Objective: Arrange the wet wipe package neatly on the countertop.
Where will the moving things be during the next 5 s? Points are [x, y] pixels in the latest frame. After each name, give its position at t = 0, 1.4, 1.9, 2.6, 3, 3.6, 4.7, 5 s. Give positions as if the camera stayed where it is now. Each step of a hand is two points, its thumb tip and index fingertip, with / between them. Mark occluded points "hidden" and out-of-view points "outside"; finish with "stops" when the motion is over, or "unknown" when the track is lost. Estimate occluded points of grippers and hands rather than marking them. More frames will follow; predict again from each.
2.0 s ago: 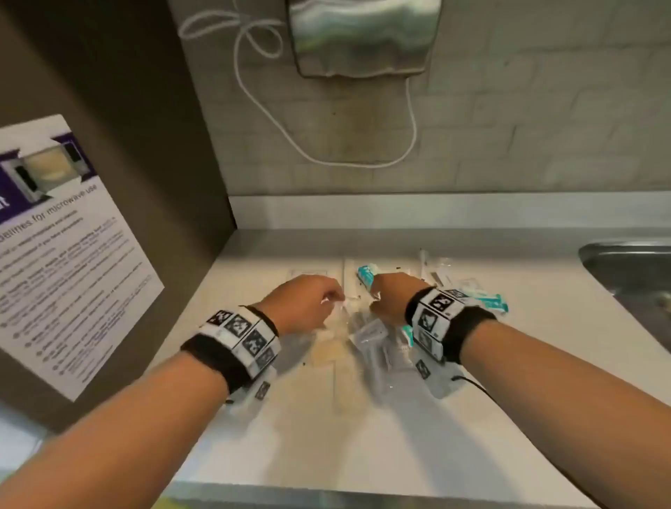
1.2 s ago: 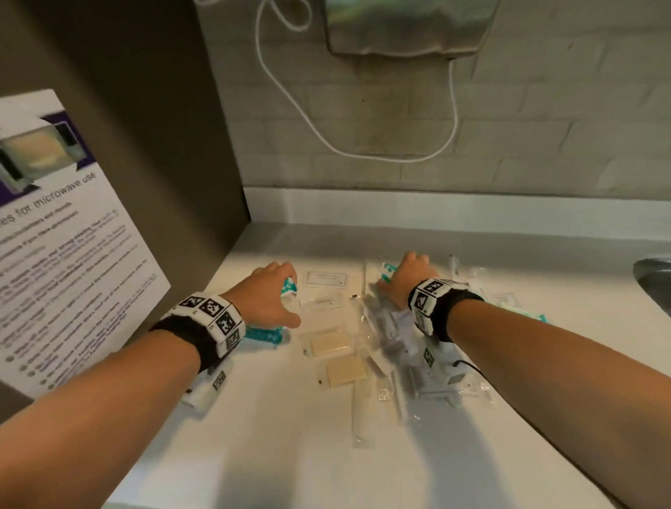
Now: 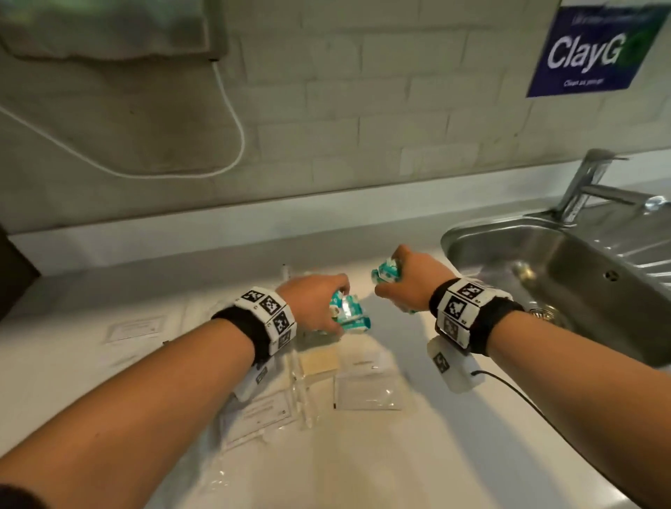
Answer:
teal wet wipe pack: [348, 311] [369, 272] [376, 261] [359, 268] [363, 274] [342, 264] [378, 277] [379, 277]
teal wet wipe pack: hidden hidden [392, 292] [392, 292] [392, 292] [381, 297] [388, 308] [386, 311]
teal wet wipe pack: hidden hidden [438, 281] [438, 281] [438, 281] [438, 281] [415, 322] [407, 327]
teal wet wipe pack: [387, 272] [384, 307] [408, 330] [390, 334] [391, 344] [403, 343] [412, 358] [405, 359]
left hand: [344, 332]/[347, 296] [371, 299]/[372, 280] [378, 273]/[373, 253] [370, 293]/[369, 271] [375, 298]/[373, 275] [343, 259]/[342, 244] [373, 276]/[371, 263] [374, 285]/[371, 275]
right hand: [373, 287]/[392, 260] [387, 314]/[381, 291] [408, 348]/[384, 315] [401, 336]/[383, 320] [406, 353]/[392, 328] [379, 313]/[369, 283] [407, 358]/[379, 307] [413, 368]/[379, 310]

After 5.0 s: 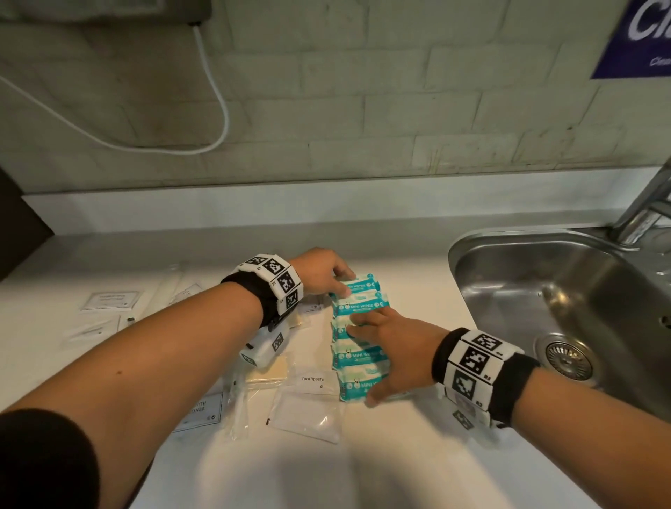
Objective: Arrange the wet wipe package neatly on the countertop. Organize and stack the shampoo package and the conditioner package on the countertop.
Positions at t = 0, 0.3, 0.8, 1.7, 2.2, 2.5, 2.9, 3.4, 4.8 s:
teal wet wipe pack: [360, 302] [360, 302] [347, 302] [343, 302] [361, 301] [360, 300] [362, 304] [363, 305] [357, 303]
teal wet wipe pack: [356, 354] [357, 354] [353, 355] [353, 355] [349, 355] [347, 354] [340, 360] stops
teal wet wipe pack: [363, 383] [362, 384] [374, 384] [374, 384] [374, 384] [374, 384] [362, 384] [353, 386] [339, 396]
left hand: [350, 293]/[353, 279] [353, 294]/[354, 275] [342, 276]/[348, 273] [348, 284]/[354, 270] [345, 307]/[357, 286] [347, 308]/[358, 284] [348, 328]/[360, 289] [349, 327]/[361, 291] [273, 300]/[269, 294]
right hand: [362, 398]/[346, 323] [362, 397]/[344, 322] [350, 340]/[348, 315] [355, 339]/[344, 315] [358, 349]/[361, 349] [357, 352]/[360, 348] [365, 399]/[349, 365] [353, 394]/[336, 369] [294, 356]/[293, 347]

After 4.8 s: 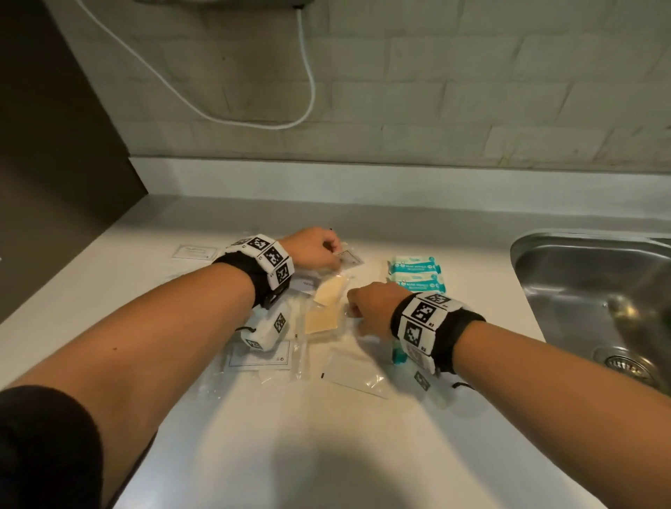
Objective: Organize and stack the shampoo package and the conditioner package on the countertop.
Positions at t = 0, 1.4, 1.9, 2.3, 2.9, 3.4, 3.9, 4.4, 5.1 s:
white shampoo and conditioner sachets: [260, 354] [271, 362] [262, 361] [253, 292] [189, 236] [110, 257] [153, 221] [151, 216] [141, 231]
left hand: [339, 268]/[336, 261] [260, 368]/[257, 334] [254, 373]/[250, 344] [247, 299]/[257, 278] [163, 232]/[187, 227] [78, 251]/[97, 230] [124, 211]/[136, 201] [124, 206]/[136, 195] [112, 221]/[126, 210]
right hand: [356, 318]/[355, 312] [321, 335]/[340, 325] [341, 402]/[330, 377] [335, 301]/[322, 300] [200, 226]/[195, 221] [138, 261]/[161, 254] [243, 265]/[245, 256] [231, 274]/[237, 252] [201, 283]/[203, 265]

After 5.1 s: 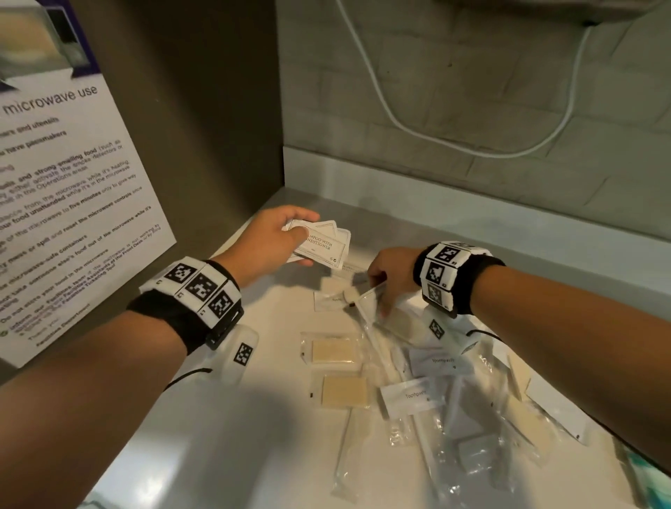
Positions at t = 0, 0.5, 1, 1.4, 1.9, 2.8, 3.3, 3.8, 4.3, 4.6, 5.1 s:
white shampoo and conditioner sachets: [321, 244] [305, 229] [302, 238] [326, 253] [509, 352] outside outside outside outside [640, 397] [549, 364]
left hand: [305, 231]/[320, 221] [289, 220]/[304, 208] [287, 228]/[303, 216] [316, 240]/[331, 232] [532, 383]/[533, 338] outside outside outside [565, 439]/[562, 395] [529, 402]/[531, 368] [444, 364]/[448, 335]
right hand: [378, 321]/[381, 299] [350, 279]/[348, 262] [342, 290]/[339, 279] [368, 308]/[362, 284] [519, 387]/[528, 320] outside outside outside outside [637, 420]/[656, 415] [550, 387]/[565, 378]

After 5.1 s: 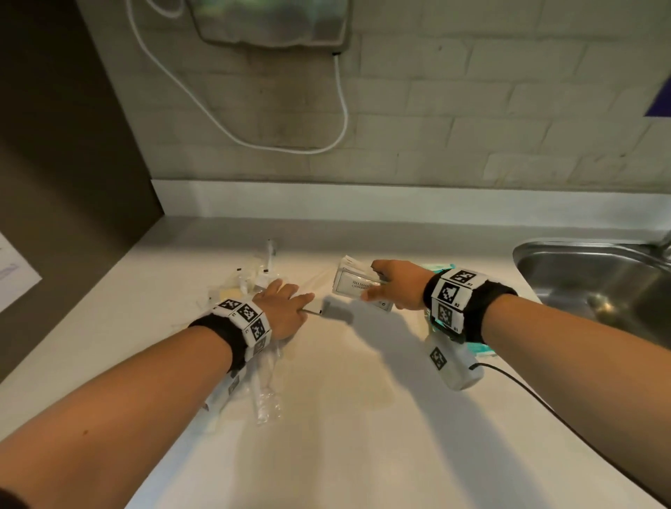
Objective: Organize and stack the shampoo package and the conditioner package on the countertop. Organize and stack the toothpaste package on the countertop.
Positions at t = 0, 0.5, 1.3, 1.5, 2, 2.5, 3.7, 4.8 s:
white shampoo and conditioner sachets: [359, 280] [345, 317] [382, 348] [380, 334] [388, 249] [388, 252] [383, 252] [374, 257]
left hand: [307, 311]/[312, 291] [353, 335]/[354, 292] [355, 341]/[365, 320] [356, 328]/[364, 302] [366, 258]/[358, 243] [366, 262]/[362, 259] [371, 281]/[373, 252] [256, 311]/[235, 308]
right hand: [360, 294]/[372, 287] [363, 327]/[367, 317] [385, 359]/[387, 339] [392, 335]/[388, 323] [399, 268]/[396, 254] [401, 265]/[393, 262] [394, 286]/[386, 262] [307, 309]/[311, 300]

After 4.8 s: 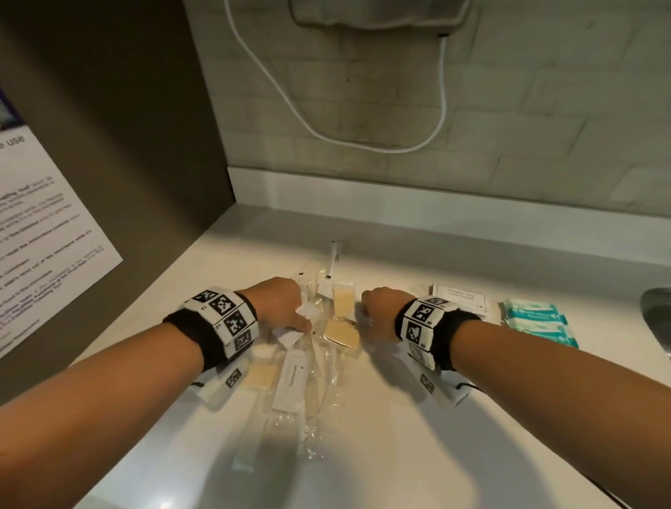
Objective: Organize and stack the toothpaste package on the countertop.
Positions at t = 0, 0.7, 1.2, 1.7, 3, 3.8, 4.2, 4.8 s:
white shampoo sachet: hidden hidden [424, 321] [426, 334] [448, 287] hidden hidden hidden
white toothpaste sachets: [306, 314] [353, 283] [389, 267] [425, 261] [419, 252] [404, 250] [326, 260] [277, 275]
white toothpaste sachet: [292, 380] [292, 380] [292, 380] [292, 380] [292, 380] [292, 380] [292, 380] [276, 350]
left hand: [312, 325]/[291, 316] [360, 268]/[365, 269] [382, 259]/[390, 256] [419, 251]/[427, 248] [412, 243]/[421, 240] [395, 241]/[403, 236] [314, 246]/[326, 241] [267, 281]/[274, 255]
right hand: [367, 333]/[373, 321] [394, 282]/[388, 278] [436, 328]/[439, 323] [441, 357]/[439, 334] [468, 306]/[460, 277] [449, 296]/[441, 262] [323, 357]/[304, 352] [285, 335]/[283, 333]

